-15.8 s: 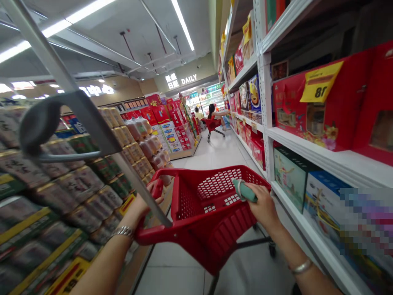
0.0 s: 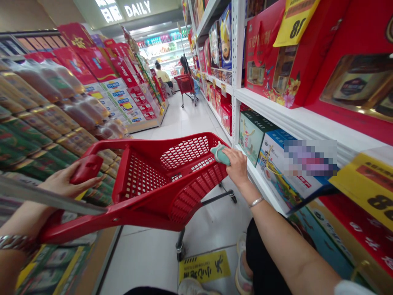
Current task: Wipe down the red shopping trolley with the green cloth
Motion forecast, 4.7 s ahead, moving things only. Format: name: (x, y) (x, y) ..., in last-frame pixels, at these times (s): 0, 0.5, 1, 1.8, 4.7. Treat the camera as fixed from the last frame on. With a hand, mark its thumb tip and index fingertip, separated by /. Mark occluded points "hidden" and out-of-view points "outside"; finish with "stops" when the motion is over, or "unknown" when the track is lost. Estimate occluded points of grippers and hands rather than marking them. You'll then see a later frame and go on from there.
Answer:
green cloth: (220, 155) (219, 153) (143, 202) (197, 170) (229, 151)
right hand: (230, 162)/(221, 152) (226, 161)/(220, 150) (158, 204)/(144, 199) (207, 173)/(195, 167) (235, 158)/(229, 147)

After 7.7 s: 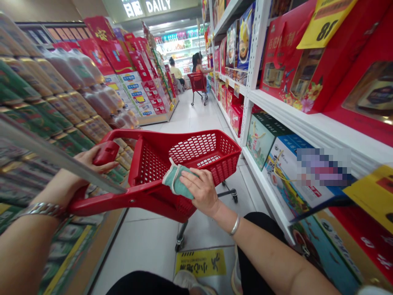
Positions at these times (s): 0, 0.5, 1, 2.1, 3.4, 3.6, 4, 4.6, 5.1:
green cloth: (179, 181) (216, 160) (243, 153) (177, 181) (206, 163) (175, 181) (162, 190) (197, 172) (230, 154)
right hand: (190, 185)/(178, 179) (226, 168)/(217, 158) (247, 160)/(244, 150) (190, 186)/(177, 180) (214, 171)/(206, 159) (187, 187)/(176, 179) (173, 194)/(162, 190) (209, 178)/(198, 169) (237, 163)/(232, 151)

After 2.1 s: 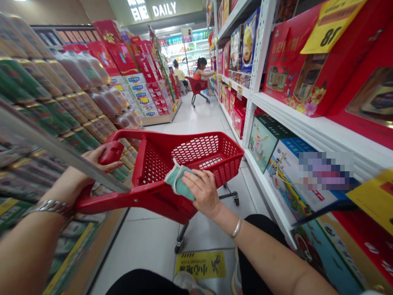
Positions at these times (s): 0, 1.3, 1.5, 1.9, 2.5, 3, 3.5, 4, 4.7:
green cloth: (180, 181) (208, 164) (178, 181) (165, 189) (200, 172) (233, 155) (243, 152) (168, 178) (173, 179)
right hand: (193, 186)/(180, 180) (217, 172)/(209, 160) (190, 187)/(180, 178) (176, 194)/(166, 189) (212, 179)/(201, 169) (240, 164)/(235, 153) (245, 159)/(244, 150) (182, 186)/(169, 175) (185, 185)/(173, 175)

